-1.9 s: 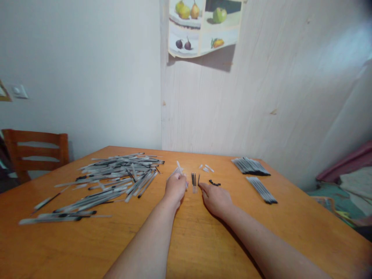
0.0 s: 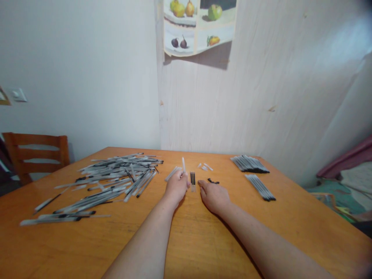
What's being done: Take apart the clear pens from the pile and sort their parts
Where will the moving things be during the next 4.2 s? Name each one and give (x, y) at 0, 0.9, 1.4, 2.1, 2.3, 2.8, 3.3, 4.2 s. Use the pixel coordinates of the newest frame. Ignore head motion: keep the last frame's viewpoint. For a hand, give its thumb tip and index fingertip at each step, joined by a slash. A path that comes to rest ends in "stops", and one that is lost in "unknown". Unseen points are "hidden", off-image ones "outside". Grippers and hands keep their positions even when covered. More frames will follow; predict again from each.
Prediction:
clear pen barrel: (184, 167) (166, 169) (169, 172) stops
left hand: (187, 173)/(189, 179) (160, 173)/(160, 174) (162, 177)/(162, 178) (164, 179)/(166, 181) (164, 179)/(167, 179) (163, 177)/(166, 179) (179, 177)/(168, 176) (175, 178)/(166, 176)

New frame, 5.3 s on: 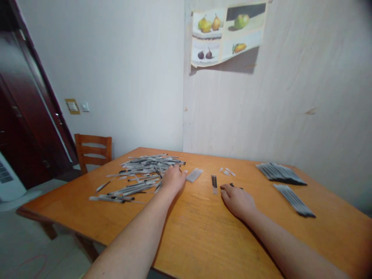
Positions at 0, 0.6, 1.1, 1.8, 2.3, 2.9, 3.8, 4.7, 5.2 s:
clear pen barrel: hidden hidden hidden hidden hidden hidden (180, 172) (224, 181) (224, 167)
black pen tip: hidden hidden hidden hidden hidden hidden (183, 154) (221, 168) (243, 176)
clear pen cap: hidden hidden hidden hidden hidden hidden (178, 185) (201, 169) (212, 162)
left hand: (185, 172)/(180, 172) (166, 172)/(164, 172) (144, 173)/(148, 171) (146, 192)/(147, 191) (145, 190)/(146, 190) (146, 188)/(147, 187) (184, 166)/(186, 164) (226, 184)/(232, 185) (225, 172)/(222, 180)
right hand: (223, 190)/(222, 190) (223, 191)/(223, 190) (224, 191)/(223, 190) (224, 191)/(224, 190) (224, 191)/(224, 189) (224, 191)/(223, 190) (223, 190)/(222, 190) (233, 178)/(233, 189) (243, 175)/(236, 177)

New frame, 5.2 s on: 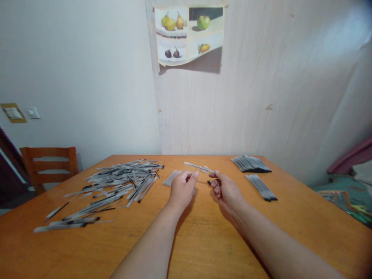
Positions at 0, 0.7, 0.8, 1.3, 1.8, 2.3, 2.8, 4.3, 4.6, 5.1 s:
clear pen barrel: (199, 167) (186, 172) (186, 172) (185, 171) (185, 172) (185, 172) (185, 174) (176, 172) stops
black pen tip: (216, 174) (204, 179) (204, 180) (202, 182) (201, 182) (200, 183) (200, 185) (221, 183) (220, 187) (220, 188)
clear pen cap: (187, 164) (174, 166) (173, 166) (173, 164) (173, 163) (173, 163) (174, 165) (161, 168) stops
left hand: (198, 173)/(197, 181) (195, 172)/(198, 175) (195, 171)/(197, 176) (194, 170)/(194, 177) (193, 171)/(194, 177) (193, 171)/(193, 177) (195, 172)/(193, 179) (186, 171)/(184, 174) stops
right hand: (216, 173)/(211, 176) (206, 178)/(202, 186) (205, 178)/(202, 187) (204, 178)/(200, 188) (203, 179)/(199, 188) (201, 181)/(201, 189) (199, 189)/(203, 187) (223, 185)/(223, 186) (223, 190)/(223, 191) (223, 190)/(224, 191)

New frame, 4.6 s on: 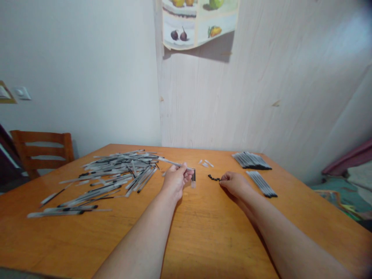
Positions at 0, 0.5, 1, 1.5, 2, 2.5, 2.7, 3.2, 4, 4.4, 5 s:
clear pen barrel: (176, 164) (177, 164) (178, 164) (187, 167) (177, 164) (159, 161) (167, 160) (184, 164) (185, 163) (186, 164) (205, 168)
clear pen cap: (162, 160) (162, 159) (164, 158) (174, 159) (165, 157) (160, 154) (158, 153) (182, 156) (183, 155) (184, 155) (207, 157)
left hand: (187, 164)/(185, 166) (187, 165)/(186, 167) (189, 165)/(188, 168) (197, 170)/(196, 173) (188, 165)/(187, 168) (169, 159)/(168, 161) (180, 162)/(178, 167) (188, 173)/(188, 179) (189, 172)/(190, 177) (190, 173)/(191, 177) (205, 180)/(205, 185)
right hand: (222, 184)/(223, 185) (223, 185)/(223, 185) (227, 177)/(226, 181) (205, 179)/(204, 183) (207, 181)/(207, 185) (214, 180)/(215, 184) (213, 181)/(214, 186) (208, 184)/(210, 187) (203, 186)/(200, 185) (202, 186)/(199, 186) (210, 167)/(207, 168)

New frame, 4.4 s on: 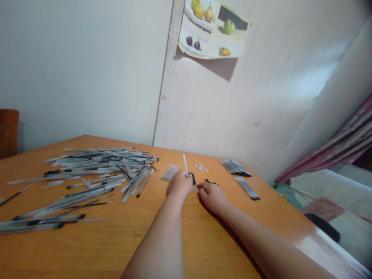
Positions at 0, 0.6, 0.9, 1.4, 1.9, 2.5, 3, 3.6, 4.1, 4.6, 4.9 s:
clear pen barrel: (186, 167) (207, 173) (217, 182) (218, 180) (219, 180) (198, 169) (183, 166) (180, 164) (181, 164) (177, 163) (168, 160)
clear pen cap: (184, 158) (209, 162) (223, 173) (226, 171) (226, 171) (236, 171) (220, 167) (206, 171) (207, 171) stops
left hand: (190, 176)/(190, 181) (207, 183)/(206, 189) (216, 193)/(214, 199) (218, 182)/(214, 191) (218, 180)/(218, 191) (199, 171)/(202, 178) (184, 169)/(186, 175) (181, 167)/(182, 171) (181, 167)/(183, 171) (176, 167)/(179, 168) (169, 165)/(167, 163)
right hand: (202, 190)/(198, 189) (215, 172)/(209, 172) (226, 168)/(221, 170) (227, 168)/(223, 171) (226, 168)/(223, 171) (234, 169)/(232, 171) (217, 168)/(218, 173) (209, 175)/(209, 176) (210, 174)/(209, 177) (214, 172)/(212, 176) (221, 176)/(221, 183)

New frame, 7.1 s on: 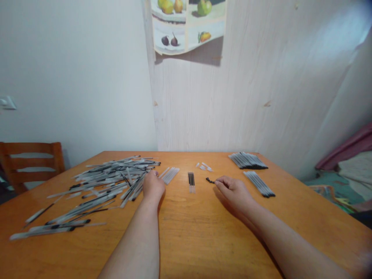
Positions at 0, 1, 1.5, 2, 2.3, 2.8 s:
left hand: (158, 179)/(160, 176) (158, 177)/(160, 171) (157, 174)/(157, 168) (140, 176)/(138, 171) (127, 189)/(129, 188) (134, 199)/(133, 199)

